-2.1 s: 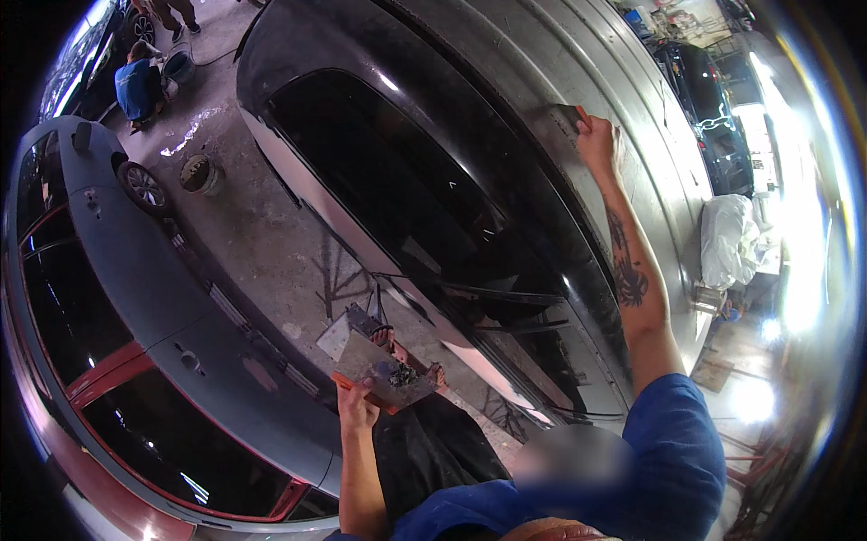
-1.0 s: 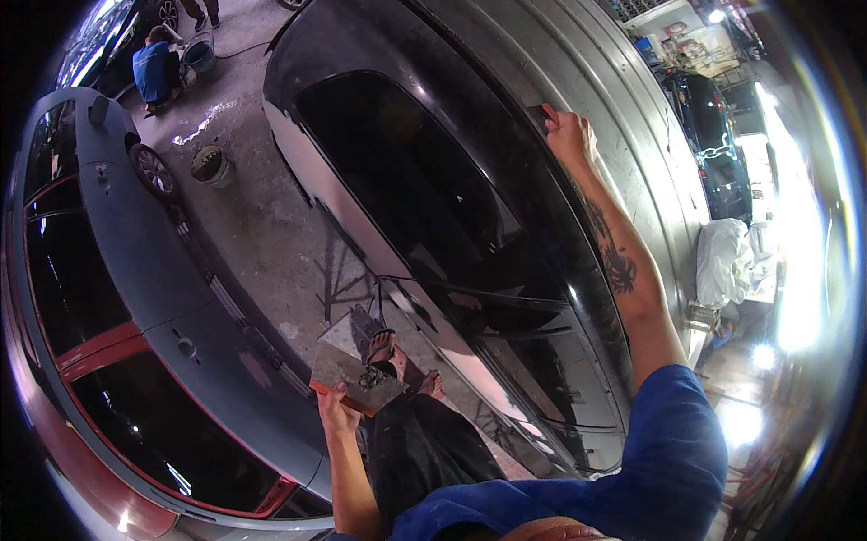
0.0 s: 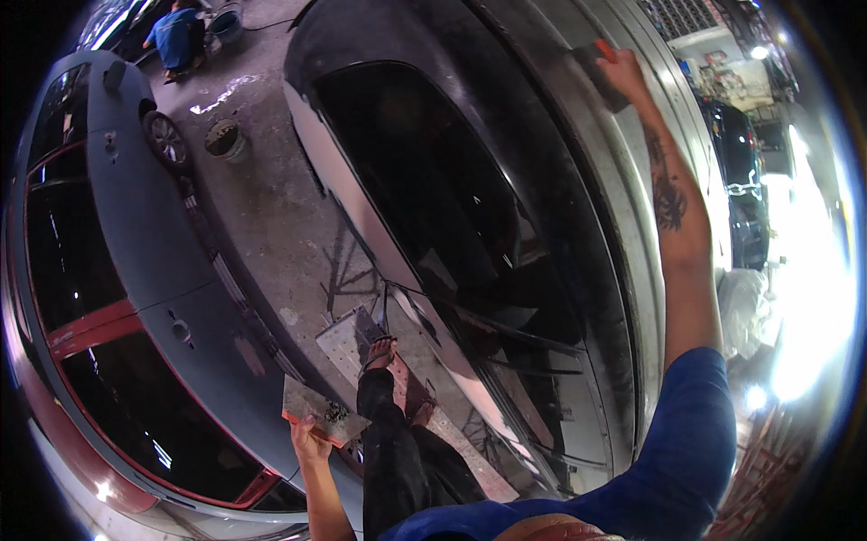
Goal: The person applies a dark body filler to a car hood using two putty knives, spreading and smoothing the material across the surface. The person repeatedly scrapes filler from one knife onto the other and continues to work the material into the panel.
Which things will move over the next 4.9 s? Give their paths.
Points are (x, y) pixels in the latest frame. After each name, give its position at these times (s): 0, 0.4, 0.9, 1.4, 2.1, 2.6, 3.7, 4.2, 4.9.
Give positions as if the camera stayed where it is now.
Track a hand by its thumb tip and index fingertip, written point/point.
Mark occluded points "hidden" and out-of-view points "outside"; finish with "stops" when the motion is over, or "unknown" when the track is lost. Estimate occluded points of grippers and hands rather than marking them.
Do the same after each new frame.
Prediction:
wide steel putty knife with orange grip: (322, 413) (335, 395) (473, 371) (677, 473) (634, 531) (659, 511) (741, 306) (760, 289) (673, 421)
steel putty knife with orange grip: (600, 74) (564, 110) (727, 334) (679, 525) (655, 514) (630, 531) (623, 420) (628, 420) (657, 430)
left hand: (310, 420)/(301, 394) (321, 405)/(312, 373) (450, 383)/(445, 344) (675, 481)/(689, 454) (638, 528)/(642, 519) (666, 507)/(671, 496) (739, 306)/(738, 301) (763, 290)/(760, 281) (665, 430)/(666, 427)
right hand: (596, 60)/(599, 57) (573, 107)/(574, 105) (730, 349)/(723, 341) outside/(671, 531) (666, 509)/(666, 492) (646, 522)/(650, 505) (624, 424)/(621, 427) (628, 423)/(626, 425) (660, 436)/(659, 433)

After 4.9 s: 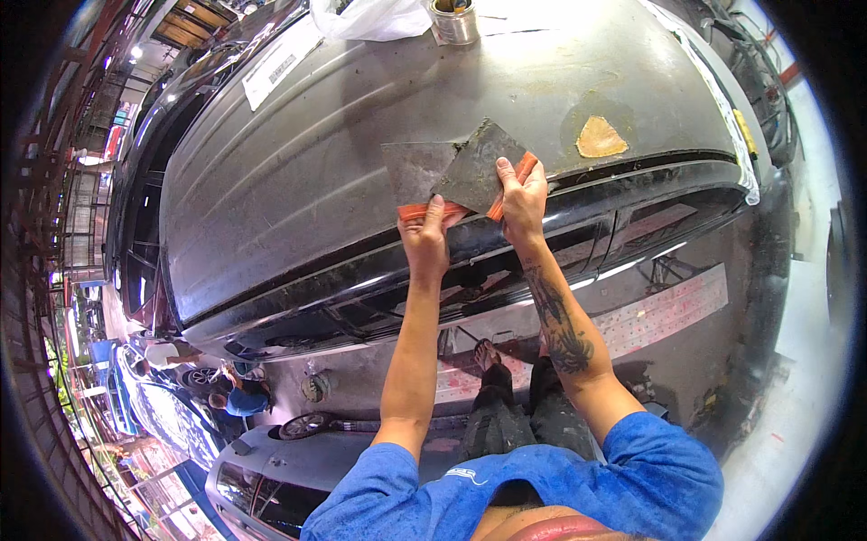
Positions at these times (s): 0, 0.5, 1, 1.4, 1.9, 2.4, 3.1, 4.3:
wide steel putty knife with orange grip: (420, 179) (432, 214) (422, 169) (443, 177) (455, 199) (429, 216) (488, 230) (388, 203)
steel putty knife with orange grip: (485, 169) (475, 168) (503, 202) (513, 174) (495, 177) (489, 207) (510, 165) (512, 223)
left hand: (434, 194)/(437, 185) (418, 207)/(420, 199) (390, 185)/(394, 173) (452, 197)/(455, 193) (443, 206)/(444, 174) (397, 235)/(400, 212) (446, 233)/(451, 233) (367, 230)/(368, 218)
right hand: (503, 158)/(511, 152) (491, 149)/(496, 139) (517, 188)/(510, 177) (531, 160)/(525, 158) (520, 161)/(510, 156) (518, 251)/(497, 213) (500, 207)/(478, 192) (531, 196)/(518, 190)

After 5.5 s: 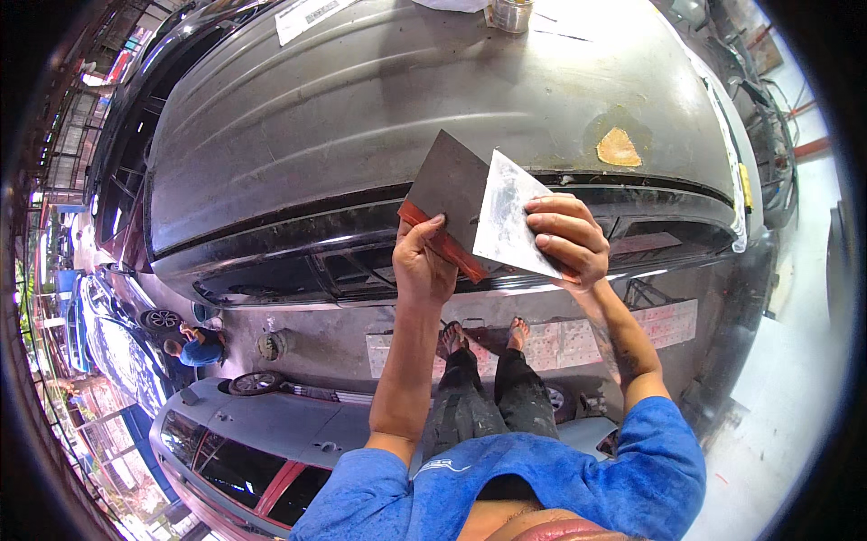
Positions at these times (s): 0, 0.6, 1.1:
wide steel putty knife with orange grip: (447, 200) (413, 115) outside
steel putty knife with orange grip: (519, 216) (503, 141) (505, 143)
left hand: (428, 221)/(430, 197) (385, 127)/(387, 126) outside
right hand: (545, 278)/(531, 231) (517, 163)/(506, 148) (505, 171)/(502, 152)

